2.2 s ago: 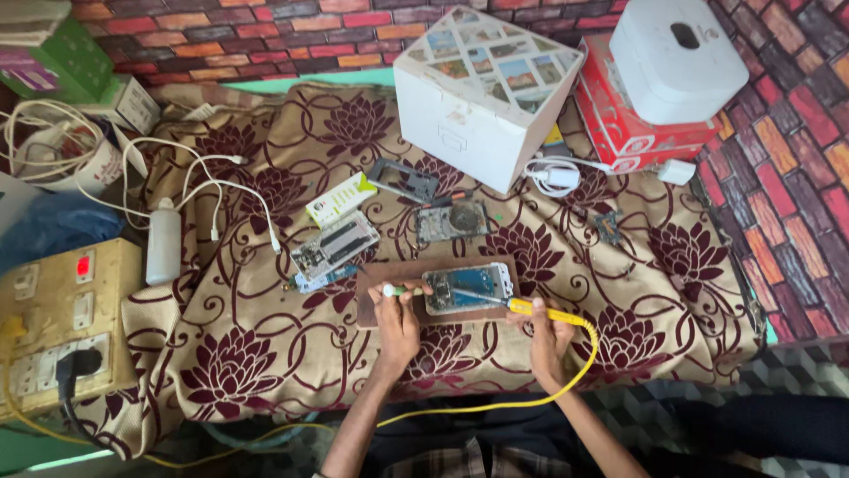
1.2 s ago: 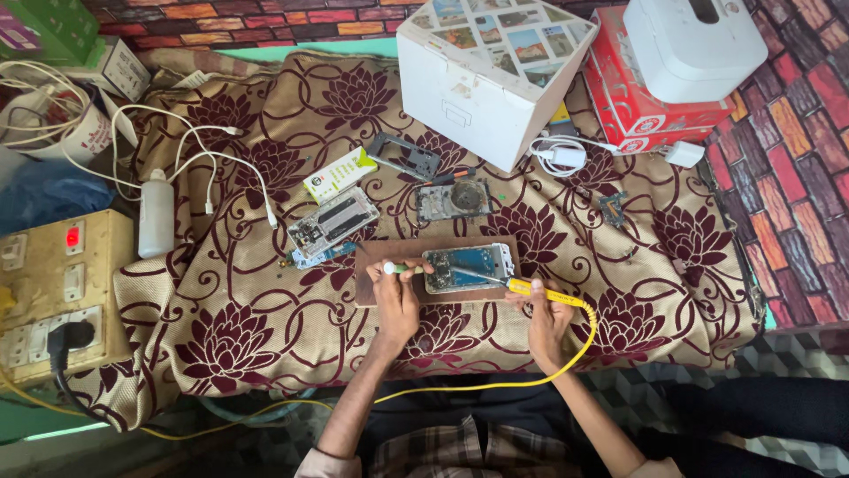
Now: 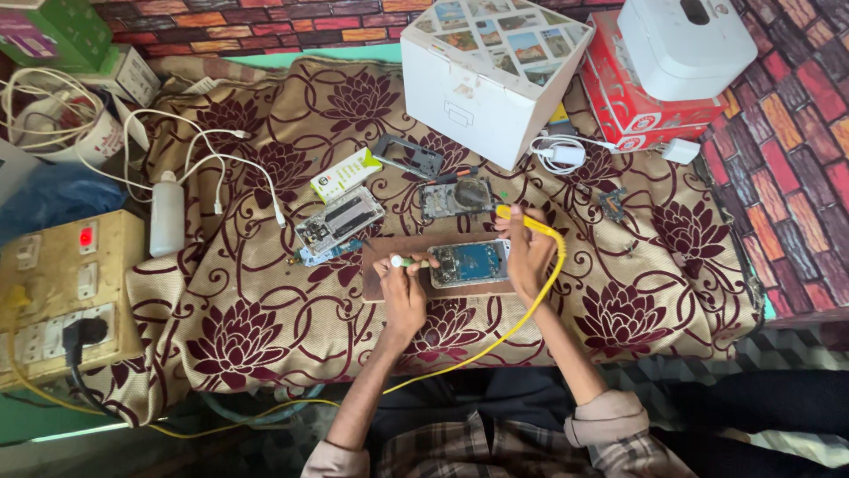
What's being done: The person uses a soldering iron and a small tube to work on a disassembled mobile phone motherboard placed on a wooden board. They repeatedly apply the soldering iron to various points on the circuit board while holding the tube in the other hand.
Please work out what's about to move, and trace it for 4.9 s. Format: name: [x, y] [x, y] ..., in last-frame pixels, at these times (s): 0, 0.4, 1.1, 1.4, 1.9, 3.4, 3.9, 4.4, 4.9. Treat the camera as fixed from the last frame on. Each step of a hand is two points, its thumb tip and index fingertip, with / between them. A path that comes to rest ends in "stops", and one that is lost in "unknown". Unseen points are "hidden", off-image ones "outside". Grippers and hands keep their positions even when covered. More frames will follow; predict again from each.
yellow soldering iron: [505, 212] [504, 212] [526, 211] [536, 273] [521, 279] [511, 212] [509, 210] [527, 253] [520, 275]
right hand: [516, 211]/[506, 215] [514, 212]/[507, 213] [540, 215]/[527, 215] [559, 268]/[535, 274] [538, 276]/[520, 279] [523, 208]/[513, 213] [517, 206]/[509, 208] [548, 243]/[531, 248] [539, 269]/[526, 272]

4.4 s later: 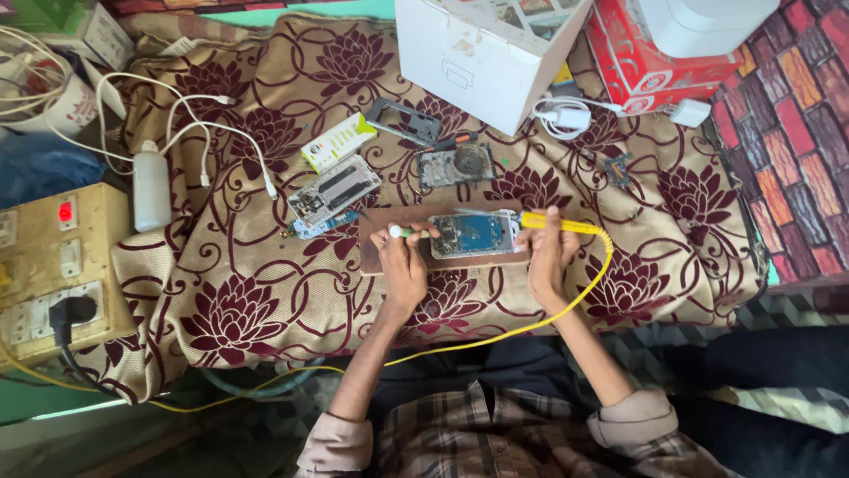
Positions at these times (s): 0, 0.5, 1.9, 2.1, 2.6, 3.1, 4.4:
yellow soldering iron: [531, 219] [522, 243] [529, 242] [531, 246] [530, 248] [528, 250] [516, 195]
right hand: [553, 209]/[534, 214] [542, 236]/[529, 239] [547, 236]/[532, 241] [549, 239]/[533, 242] [550, 242]/[534, 246] [544, 243]/[532, 248] [520, 175]/[528, 200]

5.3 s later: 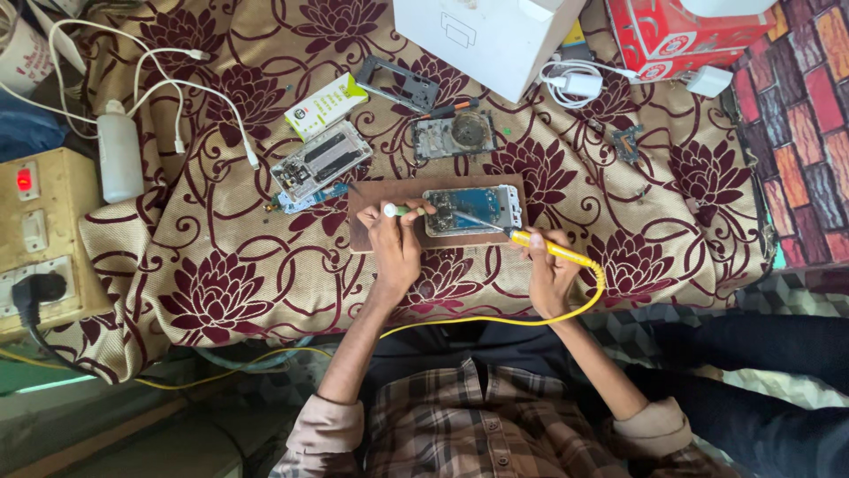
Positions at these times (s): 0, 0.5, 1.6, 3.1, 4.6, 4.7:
yellow soldering iron: [520, 238] [527, 240] [516, 158] [538, 207] [529, 230] [529, 230]
right hand: [533, 238]/[528, 237] [538, 241]/[530, 233] [526, 159]/[525, 161] [560, 201]/[539, 210] [547, 225]/[533, 231] [547, 226]/[532, 231]

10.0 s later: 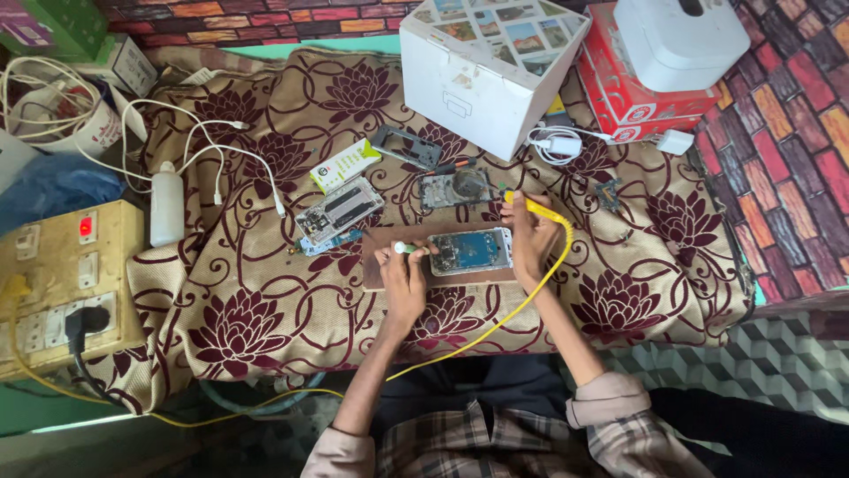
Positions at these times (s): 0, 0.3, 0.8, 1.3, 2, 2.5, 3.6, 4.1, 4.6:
yellow soldering iron: [512, 198] [507, 199] [508, 199] [523, 225] [520, 266] stops
right hand: [517, 197]/[514, 197] [511, 199]/[510, 199] [511, 198]/[509, 202] [539, 219]/[524, 225] [536, 261]/[528, 271] stops

